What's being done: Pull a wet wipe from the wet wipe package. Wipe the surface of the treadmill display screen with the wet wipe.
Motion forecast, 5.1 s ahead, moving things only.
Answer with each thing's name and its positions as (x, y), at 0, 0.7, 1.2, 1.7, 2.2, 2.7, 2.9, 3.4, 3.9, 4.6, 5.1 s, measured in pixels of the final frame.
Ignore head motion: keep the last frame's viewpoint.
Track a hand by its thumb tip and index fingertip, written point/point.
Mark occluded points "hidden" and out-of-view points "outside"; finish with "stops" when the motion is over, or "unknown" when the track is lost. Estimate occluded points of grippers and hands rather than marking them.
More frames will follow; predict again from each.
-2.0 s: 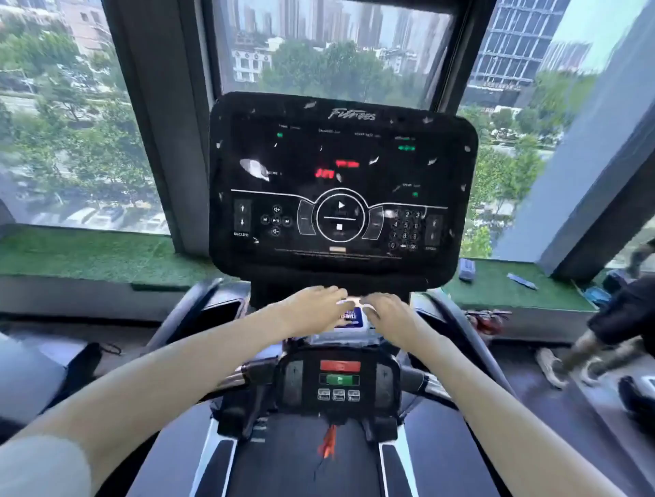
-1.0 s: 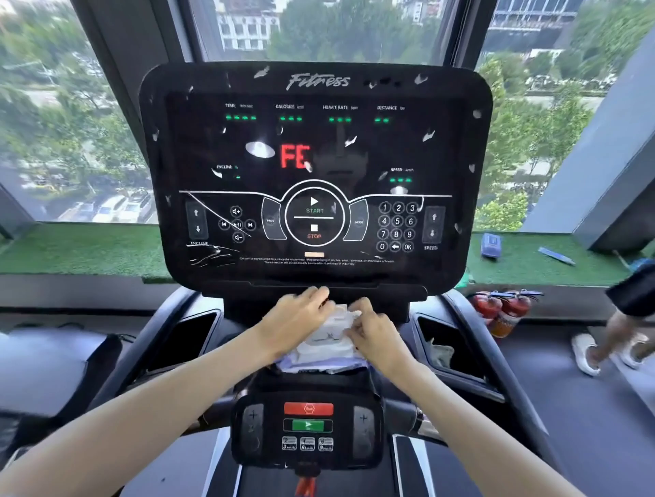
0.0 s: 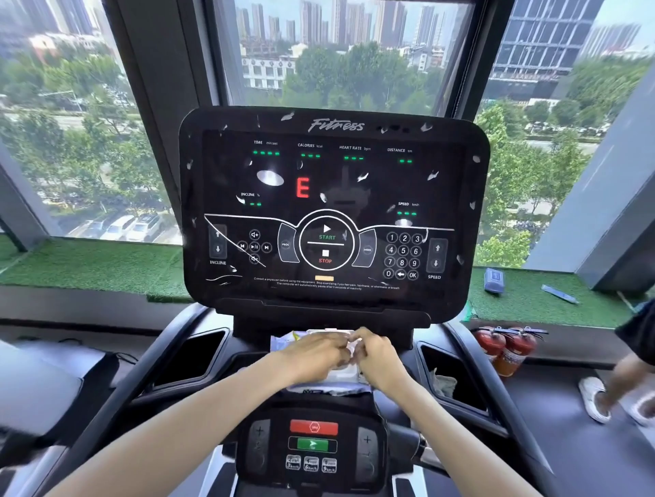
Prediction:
white wet wipe: (352, 345) (325, 349) (314, 347) (318, 354) (327, 347) (340, 335) (357, 342) (383, 366) (380, 350) (335, 287) (328, 261)
left hand: (330, 359)/(336, 363) (315, 357)/(317, 356) (315, 362)/(316, 359) (320, 360)/(313, 352) (319, 364)/(313, 358) (336, 363)/(314, 352) (322, 356)/(315, 354) (325, 360)/(343, 363) (325, 372)/(325, 367) (335, 265)/(348, 270) (285, 215)/(281, 212)
right hand: (364, 351)/(350, 341) (340, 356)/(330, 357) (331, 351)/(327, 350) (319, 358)/(322, 357) (336, 332)/(332, 337) (349, 297)/(345, 301) (366, 278)/(362, 286) (380, 307)/(376, 311) (374, 294)/(370, 298) (392, 236)/(357, 248) (358, 250)/(347, 255)

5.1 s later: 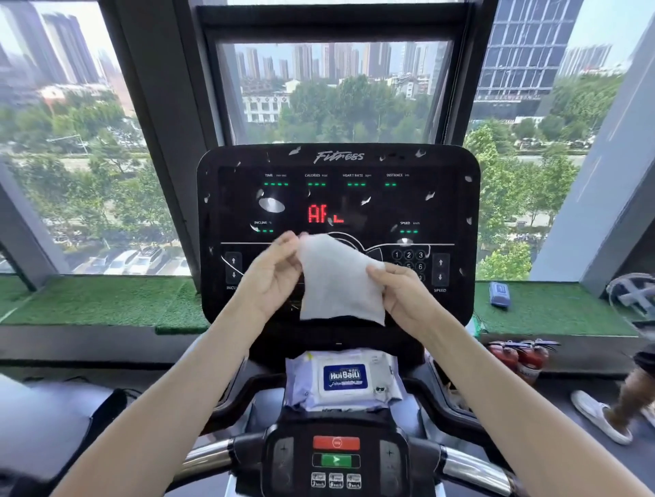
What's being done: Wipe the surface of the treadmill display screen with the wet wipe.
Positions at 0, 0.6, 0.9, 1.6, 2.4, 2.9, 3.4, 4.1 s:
white wet wipe: (340, 280) (348, 284) (352, 258) (355, 235) (357, 246) (329, 245) (253, 236) (221, 222)
left hand: (299, 240)/(295, 238) (313, 260)/(309, 246) (316, 243)/(319, 229) (314, 221)/(318, 221) (351, 226)/(350, 222) (312, 227)/(328, 226) (243, 210)/(254, 216) (211, 229)/(223, 221)
right hand: (367, 268)/(357, 273) (365, 267)/(364, 263) (371, 245)/(377, 227) (373, 210)/(373, 214) (372, 240)/(363, 234) (353, 212)/(331, 223) (257, 221)/(262, 224) (238, 208)/(232, 204)

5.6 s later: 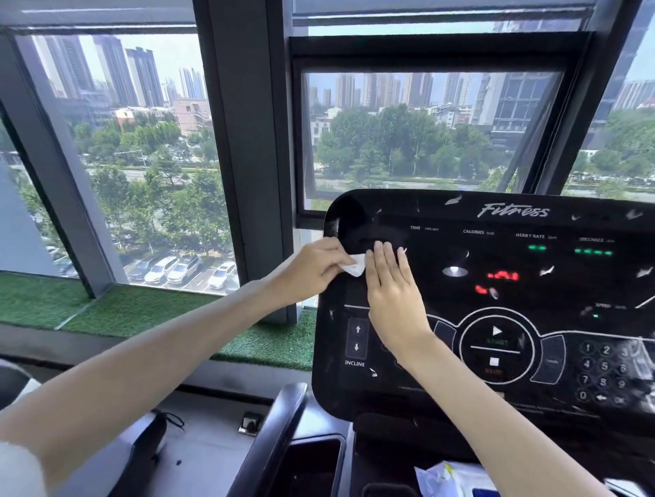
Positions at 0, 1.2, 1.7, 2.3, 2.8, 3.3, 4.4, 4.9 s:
white wet wipe: (354, 264) (346, 288) (346, 318) (342, 346) (333, 271) (335, 308) (326, 381) (353, 409)
left hand: (339, 265)/(348, 262) (330, 287)/(341, 286) (331, 315)/(343, 314) (326, 340)/(339, 341) (322, 274)/(330, 267) (317, 312)/(329, 306) (317, 392)/(322, 386) (335, 419)/(356, 408)
right hand: (385, 283)/(379, 253) (392, 294)/(379, 254) (392, 350)/(374, 304) (389, 349)/(374, 307) (388, 347)/(374, 306) (387, 346)/(374, 307) (406, 450)/(384, 412) (399, 441)/(382, 410)

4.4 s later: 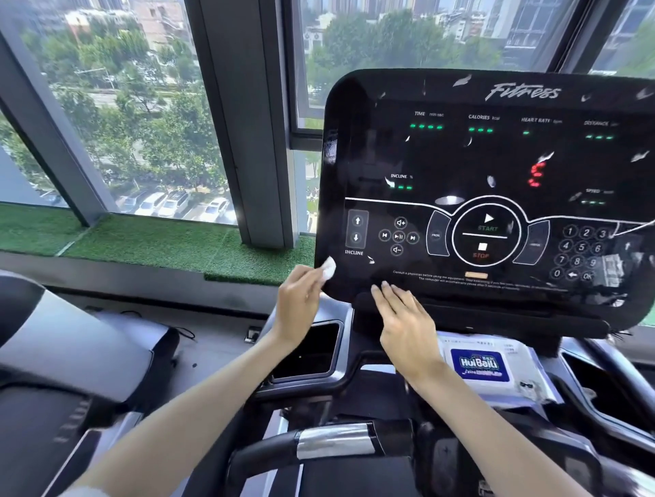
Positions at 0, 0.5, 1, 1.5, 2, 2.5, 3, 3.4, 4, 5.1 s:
white wet wipe: (327, 268) (352, 291) (336, 244) (340, 82) (416, 75) (389, 61) (379, 59) (393, 66) (403, 63) (484, 55)
left hand: (319, 278)/(323, 274) (336, 299)/(354, 289) (327, 253)/(335, 235) (336, 92)/(340, 93) (405, 86)/(411, 74) (389, 69)/(394, 67) (379, 68)/(386, 75) (393, 70)/(395, 74) (405, 67)/(413, 79) (493, 49)/(485, 68)
right hand: (398, 318)/(380, 293) (392, 311)/(378, 291) (396, 297)/(382, 274) (452, 183)/(443, 137) (449, 191)/(444, 136) (459, 165)/(443, 134) (462, 163)/(445, 131) (454, 191)/(441, 137) (508, 184)/(501, 129) (503, 185)/(497, 130)

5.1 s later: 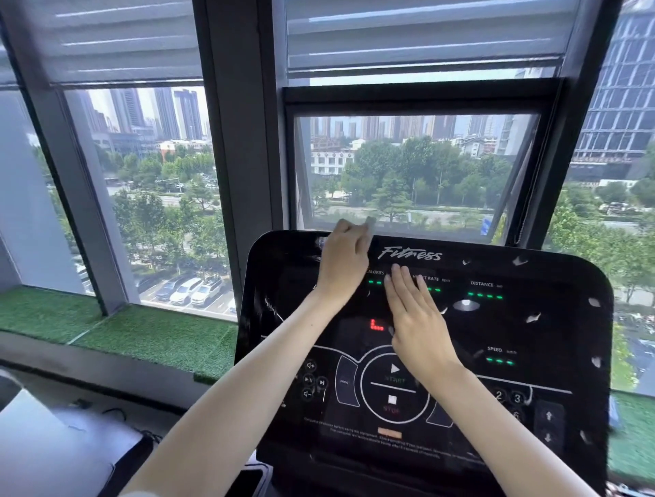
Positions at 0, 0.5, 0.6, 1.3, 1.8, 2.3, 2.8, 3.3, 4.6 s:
white wet wipe: (367, 226) (327, 220) (371, 232) (299, 228) (391, 235) (412, 236) (356, 228) (337, 235) (467, 270)
left hand: (370, 224)/(373, 234) (325, 231)/(329, 223) (367, 241)/(374, 231) (292, 243)/(300, 234) (391, 241)/(397, 227) (414, 238)/(413, 237) (356, 236)/(367, 253) (334, 243)/(336, 245) (465, 271)/(470, 257)
right hand: (409, 334)/(396, 282) (412, 332)/(395, 282) (414, 330)/(396, 280) (412, 330)/(395, 281) (462, 336)/(448, 283) (471, 344)/(450, 292) (467, 344)/(449, 293) (487, 337)/(461, 287) (483, 282)/(481, 273)

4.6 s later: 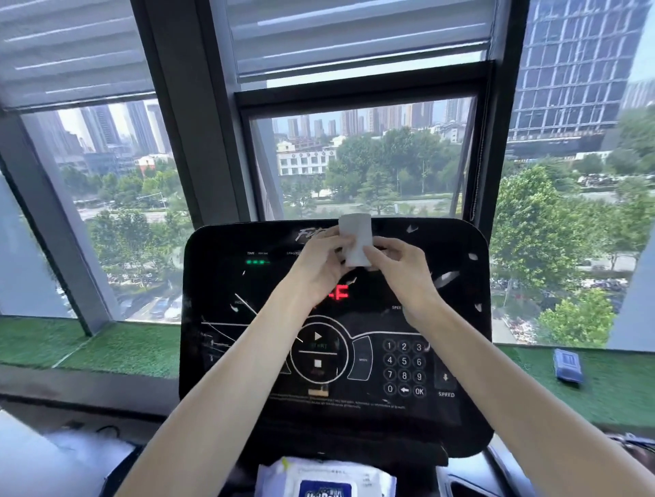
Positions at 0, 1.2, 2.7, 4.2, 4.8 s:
white wet wipe: (355, 239) (389, 214) (431, 219) (492, 264) (500, 291)
left hand: (355, 240)/(360, 229) (385, 232)/(395, 216) (431, 222)/(437, 215) (478, 267)/(499, 272) (482, 291)/(506, 294)
right hand: (364, 247)/(363, 240) (454, 308)/(430, 252) (466, 309)/(445, 257) (491, 337)/(472, 289) (493, 362)/(475, 331)

